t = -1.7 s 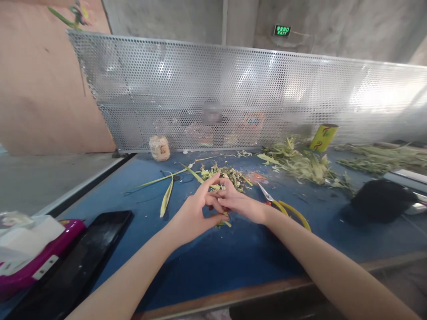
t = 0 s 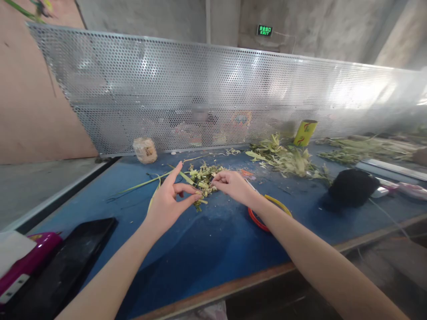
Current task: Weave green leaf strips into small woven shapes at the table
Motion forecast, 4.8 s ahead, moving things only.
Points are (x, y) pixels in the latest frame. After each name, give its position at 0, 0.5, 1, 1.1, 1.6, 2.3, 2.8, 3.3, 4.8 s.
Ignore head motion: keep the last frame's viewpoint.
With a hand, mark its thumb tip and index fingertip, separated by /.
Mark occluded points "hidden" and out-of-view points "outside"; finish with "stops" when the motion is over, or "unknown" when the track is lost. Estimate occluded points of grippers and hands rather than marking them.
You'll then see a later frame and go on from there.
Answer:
left hand: (200, 194)/(180, 162) (204, 196)/(183, 161) (202, 193)/(174, 160) (202, 193)/(174, 159) (199, 193)/(172, 161) (197, 189)/(171, 163) (195, 188)/(173, 171) (199, 190)/(180, 170) (193, 192)/(190, 175)
right hand: (213, 184)/(215, 188) (207, 188)/(208, 192) (205, 186)/(206, 192) (205, 186)/(207, 190) (207, 190)/(207, 194) (204, 193)/(203, 198) (194, 207)/(194, 195) (198, 204)/(195, 209) (201, 189)/(208, 199)

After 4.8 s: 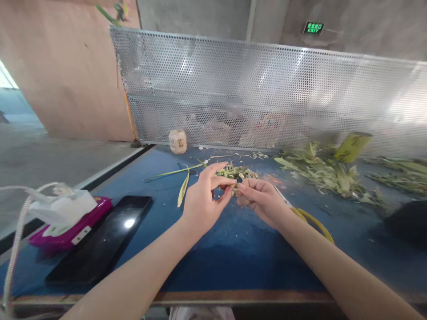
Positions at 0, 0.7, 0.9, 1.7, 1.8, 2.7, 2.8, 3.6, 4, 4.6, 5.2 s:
small woven green leaf figure: (236, 189) (242, 202) (241, 197) (243, 201) (244, 201) (246, 203) (248, 203) (243, 208) (241, 208) (242, 208) (240, 203)
left hand: (230, 187)/(229, 170) (233, 203)/(241, 204) (232, 198)/(243, 193) (235, 202)/(244, 203) (234, 204)/(245, 204) (242, 202)/(246, 178) (244, 205)/(244, 167) (247, 209)/(246, 154) (244, 208)/(235, 166) (242, 196)/(224, 160) (241, 195)/(223, 167)
right hand: (239, 186)/(243, 197) (242, 203)/(245, 209) (246, 198)/(246, 208) (246, 202)/(245, 215) (247, 203)/(242, 216) (253, 209)/(254, 227) (254, 210)/(258, 230) (252, 217)/(264, 238) (252, 216)/(261, 238) (249, 203)/(260, 229) (248, 215)/(261, 220)

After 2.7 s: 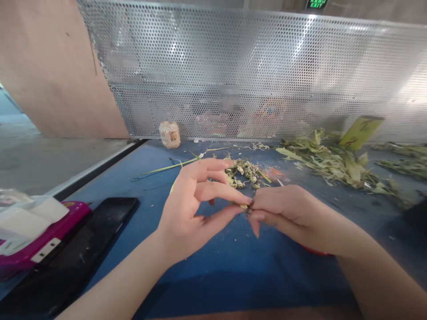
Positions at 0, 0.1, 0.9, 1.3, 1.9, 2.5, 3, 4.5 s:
small woven green leaf figure: (245, 208) (246, 209) (240, 216) (238, 216) (239, 215) (236, 207) (235, 200) (228, 191)
left hand: (239, 206)/(243, 175) (242, 210)/(239, 159) (246, 216)/(241, 140) (242, 214)/(227, 160) (239, 199)/(214, 152) (238, 197)/(214, 161) (234, 191)/(211, 162) (235, 180)/(215, 168)
right hand: (254, 215)/(255, 238) (256, 217)/(261, 242) (252, 227)/(269, 254) (252, 225)/(266, 254) (249, 209)/(263, 242) (247, 224)/(264, 228) (247, 201)/(247, 207) (239, 170)/(224, 173)

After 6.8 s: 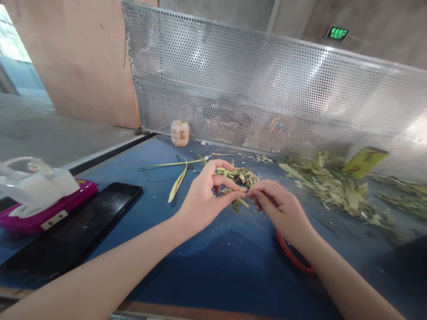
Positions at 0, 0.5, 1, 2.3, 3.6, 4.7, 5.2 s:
small woven green leaf figure: (240, 199) (240, 199) (244, 197) (240, 202) (240, 208) (250, 233) (247, 234)
left hand: (245, 191)/(232, 172) (245, 190)/(230, 173) (241, 198)/(245, 188) (239, 202)/(247, 195) (248, 196)/(235, 178) (255, 220)/(252, 190) (255, 221)/(253, 193)
right hand: (256, 193)/(248, 199) (261, 199)/(253, 189) (263, 217)/(251, 181) (246, 205)/(240, 196) (249, 211)/(249, 209) (266, 245)/(262, 221) (261, 240)/(251, 240)

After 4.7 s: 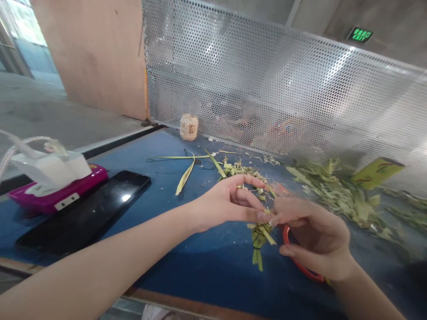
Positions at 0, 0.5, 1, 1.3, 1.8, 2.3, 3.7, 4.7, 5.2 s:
small woven green leaf figure: (261, 234) (257, 234) (258, 214) (259, 210) (251, 201) (240, 189) (254, 188) stops
left hand: (267, 221)/(264, 191) (266, 222)/(265, 194) (265, 201)/(252, 182) (263, 196)/(251, 179) (252, 196)/(246, 182) (241, 183)/(237, 171) (245, 186)/(246, 178) (245, 182)/(246, 179) (245, 184)/(250, 182)
right hand: (278, 248)/(277, 223) (272, 242)/(264, 241) (271, 211)/(273, 217) (268, 208)/(272, 215) (262, 197)/(265, 202) (247, 194)/(241, 194) (266, 191)/(267, 191) (278, 192)/(280, 190) (263, 196)/(260, 194)

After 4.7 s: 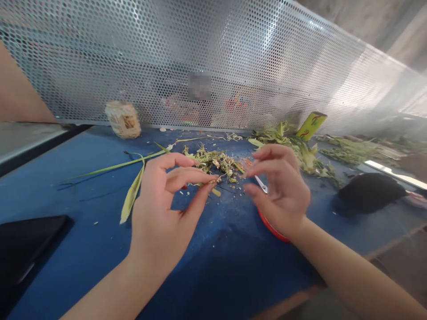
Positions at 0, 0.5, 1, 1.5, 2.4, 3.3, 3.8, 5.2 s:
small woven green leaf figure: (216, 186) (218, 186) (217, 186) (216, 186) (227, 191) stops
left hand: (206, 183)/(206, 178) (207, 185)/(212, 179) (206, 181)/(206, 178) (205, 187)/(213, 179) (210, 206)/(228, 196) (210, 202)/(227, 193) (211, 201)/(226, 191) (217, 201)/(229, 192)
right hand: (245, 184)/(247, 181) (232, 190)/(227, 190) (238, 194)/(230, 199) (227, 192)/(231, 197) (225, 191)/(231, 196) (225, 187)/(232, 192) (224, 192)/(224, 193) (231, 185)/(233, 197)

